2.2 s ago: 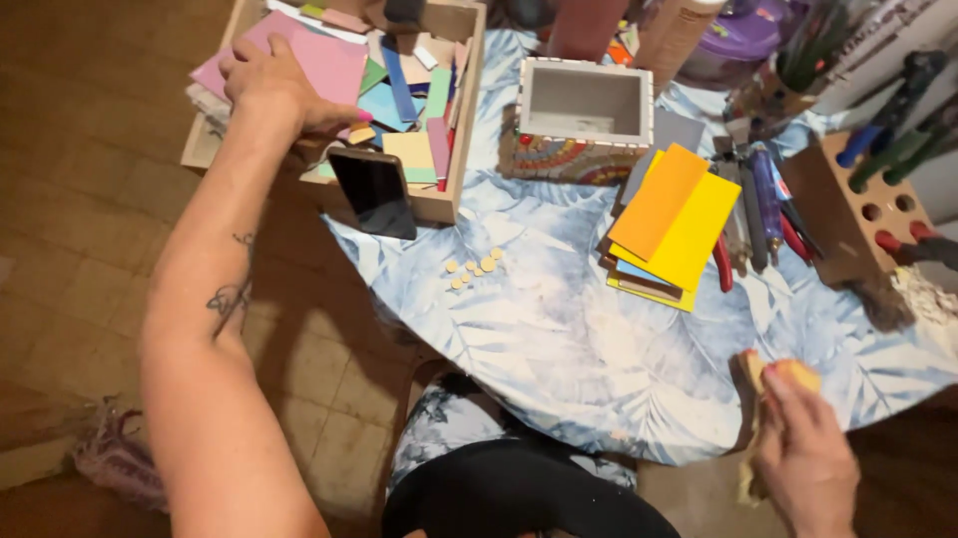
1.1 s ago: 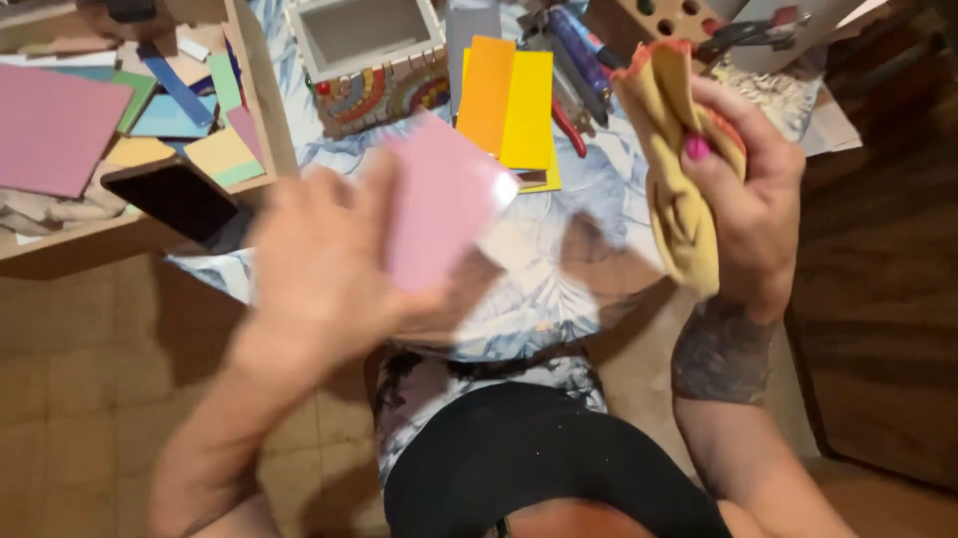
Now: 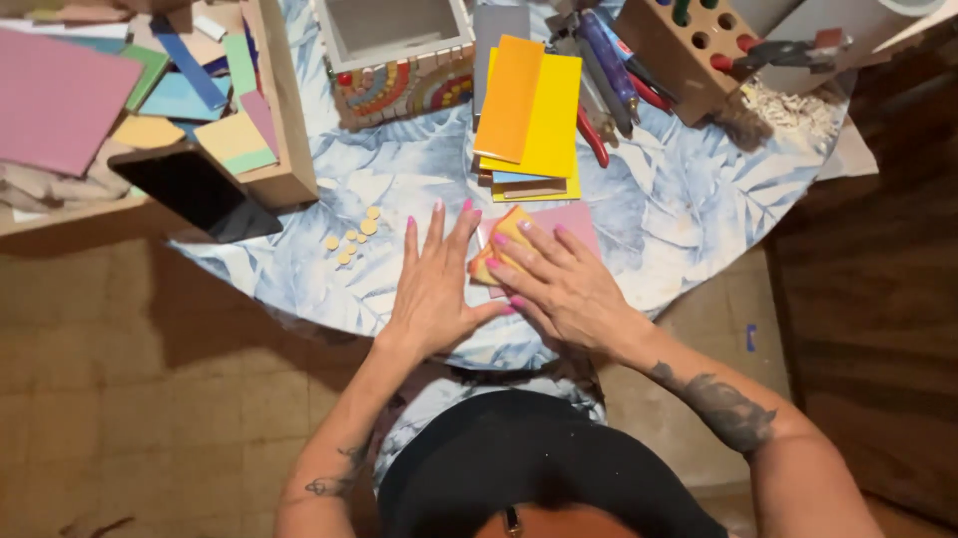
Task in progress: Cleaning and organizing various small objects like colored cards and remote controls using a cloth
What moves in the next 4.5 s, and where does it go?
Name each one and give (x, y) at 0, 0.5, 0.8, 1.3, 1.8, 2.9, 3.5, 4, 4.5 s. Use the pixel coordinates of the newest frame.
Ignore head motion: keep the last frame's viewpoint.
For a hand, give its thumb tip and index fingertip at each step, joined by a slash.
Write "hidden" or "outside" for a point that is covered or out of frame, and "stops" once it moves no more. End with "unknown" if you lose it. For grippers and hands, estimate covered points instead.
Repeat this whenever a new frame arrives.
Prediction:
yellow cloth with orange edge: (503, 247) (557, 211) (490, 248) (611, 221) (628, 216) (624, 214) (619, 215) (621, 209) (709, 205)
pink rectangular tile: (557, 236) (506, 246) (553, 238) (538, 242) (552, 250) (530, 56) (526, 75) stops
pink square tile: (57, 102) (57, 102) (57, 102) (57, 102) (57, 102) (57, 102) (2, 62) outside (538, 251)
left hand: (517, 306)/(471, 202) (514, 298)/(460, 192) (509, 324)/(467, 202) (533, 316)/(489, 196) (531, 294)/(524, 207) (598, 138)/(528, 59) (95, 133)/outside (59, 92)/outside (502, 332)/(541, 202)
right hand: (506, 296)/(484, 258) (516, 252)/(525, 207) (487, 307)/(466, 272) (596, 273)/(585, 233) (610, 261)/(606, 222) (615, 260)/(609, 221) (614, 263)/(605, 219) (621, 251)/(606, 219) (713, 221)/(717, 191)

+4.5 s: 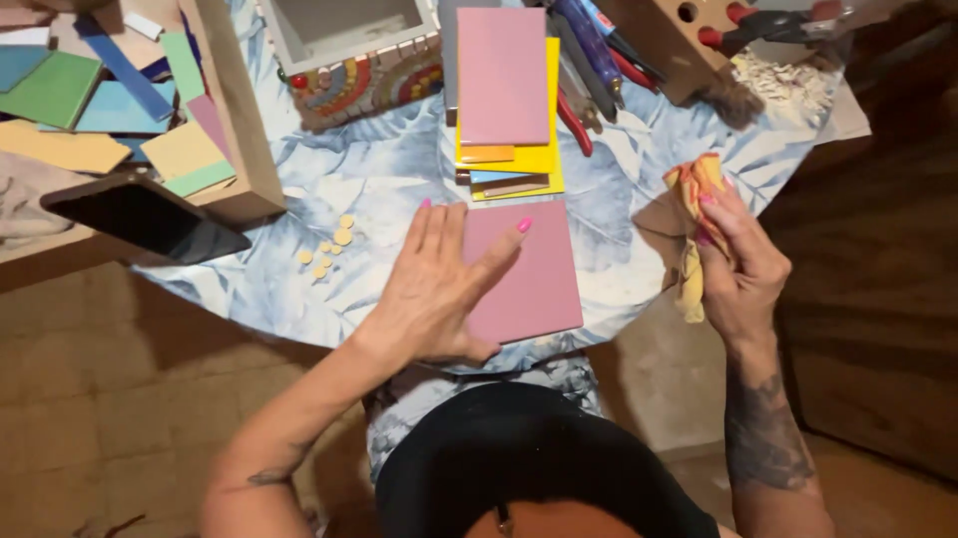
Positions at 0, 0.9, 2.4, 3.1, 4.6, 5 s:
yellow cloth with orange edge: (695, 217) (506, 228) (512, 291) (549, 297) (561, 166) (595, 184)
pink square tile: (521, 272) (492, 278) (510, 274) (502, 274) (509, 99) (509, 99)
green rectangular tile: (54, 90) (54, 90) (54, 90) (54, 90) (54, 90) (32, 97)
left hand: (490, 354)/(520, 226) (460, 373)/(400, 249) (491, 385)/(471, 256) (511, 363)/(515, 299) (194, 181)/(215, 160) (77, 119)/outside
right hand: (700, 232)/(702, 203) (479, 279)/(479, 234) (537, 382)/(501, 323) (552, 346)/(533, 322) (578, 212)/(567, 185) (617, 222)/(611, 184)

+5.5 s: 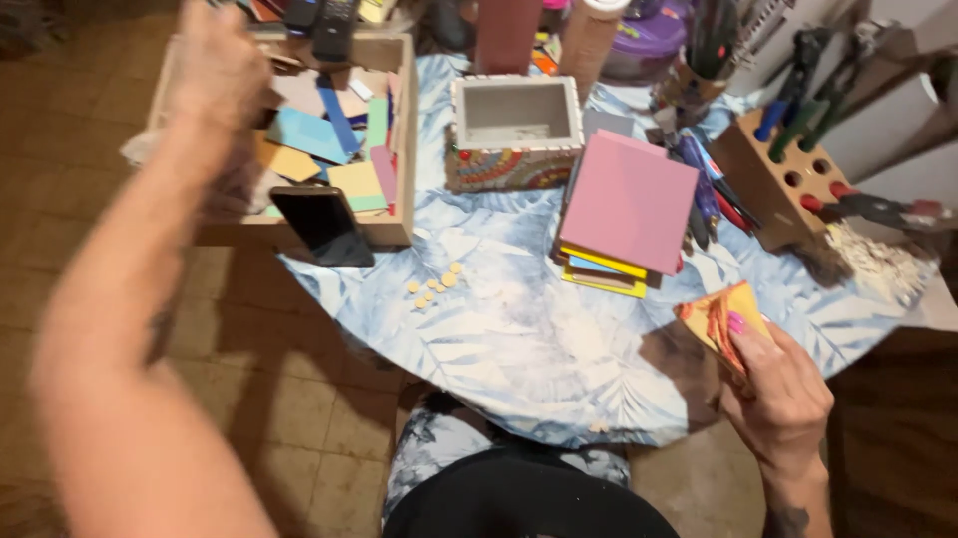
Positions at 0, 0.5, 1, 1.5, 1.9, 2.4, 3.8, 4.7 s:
yellow cloth with orange edge: (721, 324) (752, 351) (672, 326) (601, 331) (593, 383) (576, 382) (687, 352) (694, 351)
green rectangular tile: (386, 185) (565, 314) (574, 353) (569, 353) (576, 341) (583, 332) (579, 353) (616, 312)
left hand: (242, 82)/(234, 88) (507, 359)/(516, 357) (546, 400)/(549, 400) (558, 434)/(538, 315) (562, 424)/(529, 309) (561, 434)/(532, 312) (547, 409)/(563, 337) (560, 324)/(591, 284)
right hand: (734, 355)/(738, 330) (766, 354)/(779, 336) (667, 353)/(684, 304) (607, 371)/(595, 329) (572, 415)/(547, 368) (552, 422)/(526, 381) (658, 377)/(658, 335) (666, 380)/(668, 339)

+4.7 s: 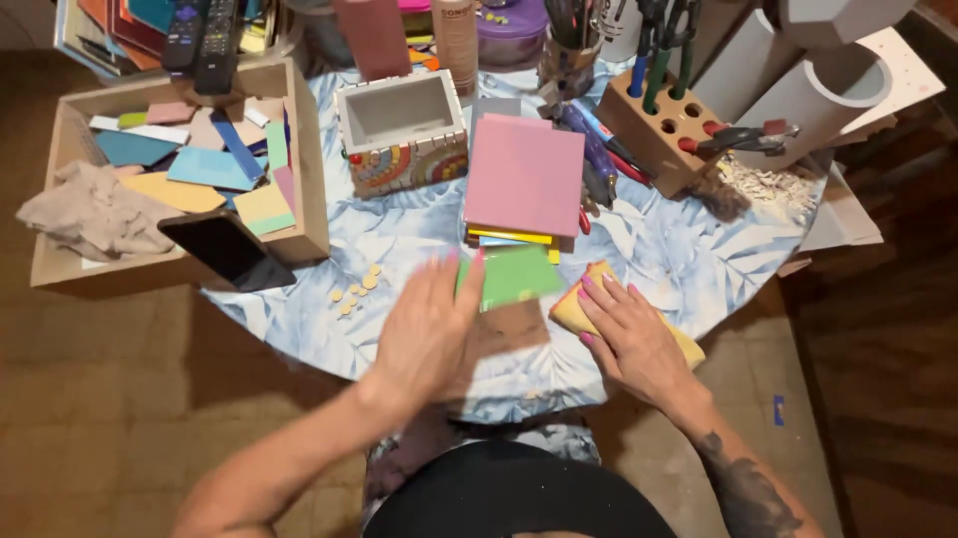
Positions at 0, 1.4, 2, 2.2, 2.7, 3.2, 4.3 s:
yellow cloth with orange edge: (599, 303) (582, 304) (585, 307) (583, 305) (592, 293) (624, 274) (591, 256)
green rectangular tile: (509, 278) (522, 193) stops
light blue tile: (214, 169) (214, 169) (229, 172) (231, 169) (280, 163) (527, 322) (526, 324)
left hand: (460, 299)/(476, 255) (245, 137)/(230, 101) (210, 191)/(204, 142) (207, 178)/(201, 140) (257, 232)/(204, 174) (501, 351)/(500, 300) (498, 355)/(479, 310)
right hand: (580, 336)/(574, 297) (576, 335)/(567, 291) (587, 364)/(586, 304) (585, 358)/(586, 303) (605, 324)/(594, 298) (634, 314)/(630, 284) (585, 289)/(582, 266)

